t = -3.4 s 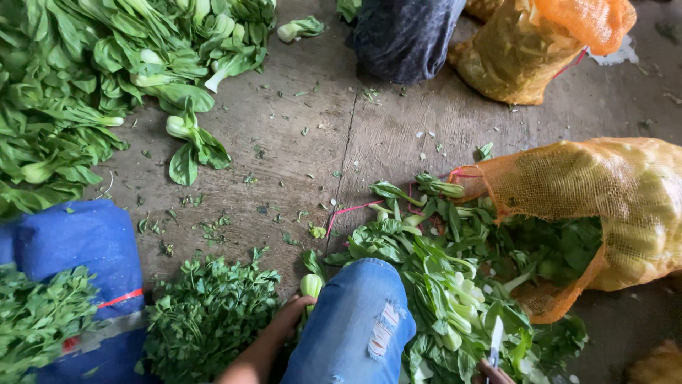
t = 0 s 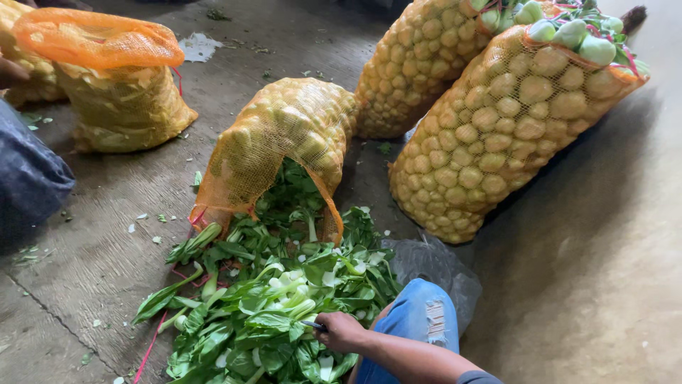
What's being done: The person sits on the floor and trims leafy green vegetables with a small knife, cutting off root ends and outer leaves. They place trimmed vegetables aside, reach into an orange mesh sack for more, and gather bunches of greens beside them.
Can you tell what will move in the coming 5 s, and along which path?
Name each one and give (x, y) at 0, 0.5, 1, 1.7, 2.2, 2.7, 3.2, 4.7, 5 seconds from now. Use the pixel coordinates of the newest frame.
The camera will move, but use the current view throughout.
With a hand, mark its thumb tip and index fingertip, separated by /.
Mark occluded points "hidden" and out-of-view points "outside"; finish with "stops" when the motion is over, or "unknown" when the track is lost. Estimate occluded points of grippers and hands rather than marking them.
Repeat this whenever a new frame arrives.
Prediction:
small knife: (314, 325) (315, 327) (316, 322) (298, 313) (288, 305) (295, 300) (297, 319) (292, 300) (315, 290)
right hand: (312, 333)/(315, 328) (314, 335)/(317, 330) (313, 330)/(314, 326) (291, 328)/(286, 325) (267, 314)/(271, 309) (288, 312)/(287, 304) (307, 334)/(308, 312) (300, 319)/(293, 300) (301, 305)/(301, 294)

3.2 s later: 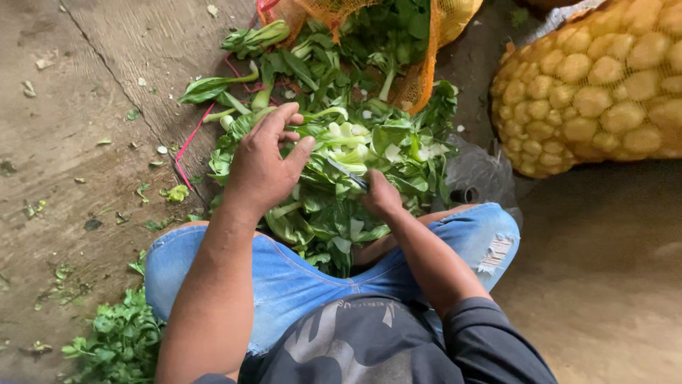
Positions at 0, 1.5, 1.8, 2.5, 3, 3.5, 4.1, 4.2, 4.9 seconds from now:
small knife: (350, 175) (375, 167) (398, 166) (400, 164) (392, 160) (386, 165) (380, 168) (379, 171) (364, 168)
slender bok choy: hidden hidden hidden (335, 151) (339, 147) (339, 151) (341, 152) (342, 152) (345, 163)
left hand: (302, 141)/(287, 105) (341, 175)/(358, 159) (348, 165)/(347, 127) (345, 157)/(335, 134) (350, 153)/(340, 134) (349, 156)/(337, 138) (350, 158)/(342, 136) (351, 158)/(342, 138) (355, 170)/(344, 147)
right hand: (354, 193)/(362, 174) (376, 191)/(375, 167) (379, 175)/(381, 162) (383, 165)/(383, 149) (384, 170)/(383, 161) (380, 174)/(381, 169) (375, 178)/(378, 172) (374, 178)/(377, 169) (370, 183)/(373, 160)

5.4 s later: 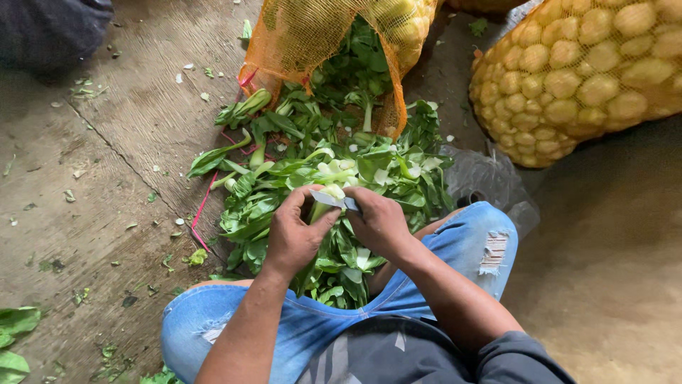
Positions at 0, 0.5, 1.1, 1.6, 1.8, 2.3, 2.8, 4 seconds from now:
small knife: (338, 202) (364, 194) (353, 207) (346, 209) (370, 196) (352, 188) (339, 192) (345, 210)
slender bok choy: (326, 204) (328, 209) (321, 207) (329, 209) (322, 202) (307, 239) hidden hidden
left hand: (337, 211)/(326, 191) (331, 213)/(328, 194) (323, 210)/(322, 196) (327, 213)/(329, 199) (325, 208)/(325, 190) (271, 211)/(285, 210) (32, 166)/(41, 144) (314, 227)/(302, 210)
right hand: (350, 212)/(345, 194) (344, 221)/(338, 191) (359, 214)/(348, 189) (356, 216)/(346, 194) (364, 202)/(357, 192) (345, 197)/(348, 190) (341, 206)/(338, 190) (344, 222)/(341, 207)

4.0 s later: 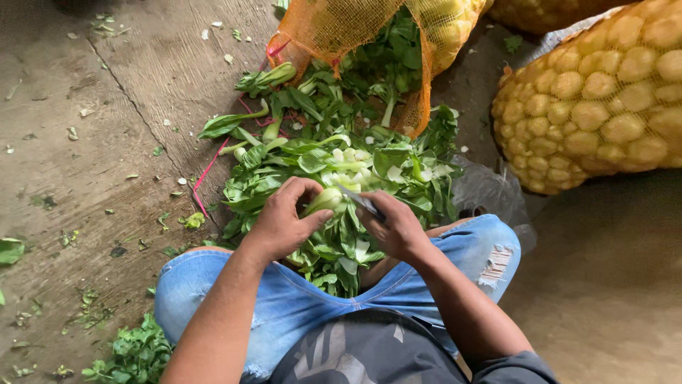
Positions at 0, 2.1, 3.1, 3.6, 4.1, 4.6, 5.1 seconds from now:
small knife: (361, 202) (379, 129) (404, 161) (376, 149) (359, 192) (368, 186) (379, 168)
leafy bok choy head: (267, 78) (267, 78) (281, 80) (328, 135) (348, 184) (347, 187) (352, 183)
right hand: (357, 214)/(357, 198) (382, 146)/(383, 139) (400, 167)/(400, 160) (388, 154)/(381, 130) (378, 198)/(370, 176) (381, 189)/(376, 177) (363, 190)/(362, 159)

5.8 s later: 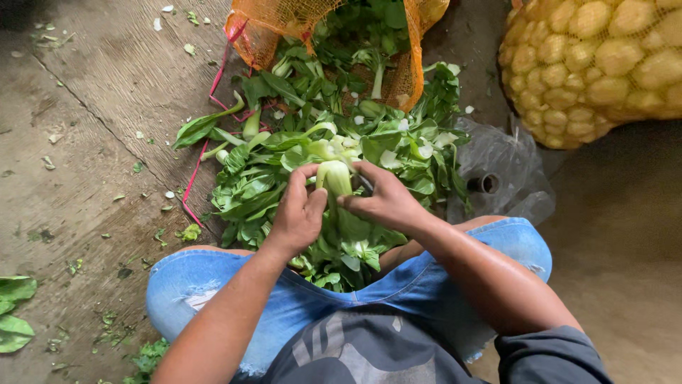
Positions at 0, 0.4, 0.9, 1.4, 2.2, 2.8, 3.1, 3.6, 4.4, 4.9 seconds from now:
small knife: (363, 182) (397, 155) (374, 119) (433, 79) outside outside outside outside (299, 7) (284, 116)
leafy bok choy head: (336, 190) (366, 204) (308, 194) hidden hidden hidden hidden hidden hidden hidden
torn orange mesh sack: (336, 21) (336, 21) (336, 21) (336, 21) outside outside outside outside outside (356, 7)
bunch of bok choy: hidden hidden hidden hidden outside outside outside outside (304, 15) (292, 118)
left hand: (321, 191)/(319, 170) (332, 189)/(326, 165) (303, 177)/(319, 171) outside outside outside outside outside (306, 22)/(307, 20) (301, 151)/(308, 145)
right hand: (340, 202)/(339, 175) (387, 196)/(363, 183) (358, 153)/(352, 142) (413, 88)/(415, 78) (334, 9)/outside outside (319, 9)/outside outside (316, 20)/(313, 10) (312, 131)/(309, 122)

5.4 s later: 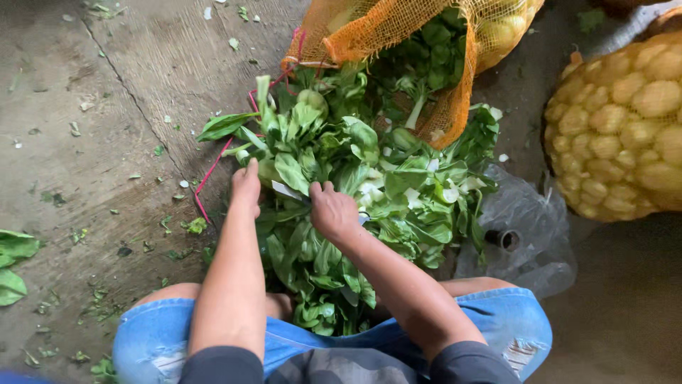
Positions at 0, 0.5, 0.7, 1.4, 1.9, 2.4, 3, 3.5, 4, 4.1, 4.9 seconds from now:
small knife: (292, 193) (344, 205) (388, 199) (355, 261) (373, 253) (401, 271) (395, 262) (442, 274) (409, 256) (394, 264) (397, 244)
thick bok choy head: hidden (262, 152) (269, 149) (354, 247) (359, 260) (362, 265) (362, 246) (407, 269) (362, 241) (362, 242) (365, 261)
left hand: (256, 153)/(260, 160) (277, 152)/(267, 140) (286, 177)/(259, 135) (357, 273)/(349, 230) (371, 281)/(356, 237) (366, 299)/(366, 235) (386, 273)/(359, 223) (379, 272)/(375, 218) (384, 270)/(363, 217) (380, 266)/(357, 219) (388, 274)/(359, 240)
right hand: (321, 203)/(319, 195) (353, 232)/(359, 193) (395, 216)/(392, 194) (376, 270)/(378, 254) (390, 256)/(385, 240) (383, 293)/(374, 237) (363, 287)/(374, 217) (422, 308)/(399, 244) (406, 270)/(403, 235) (409, 272)/(401, 238) (401, 252)/(397, 237)

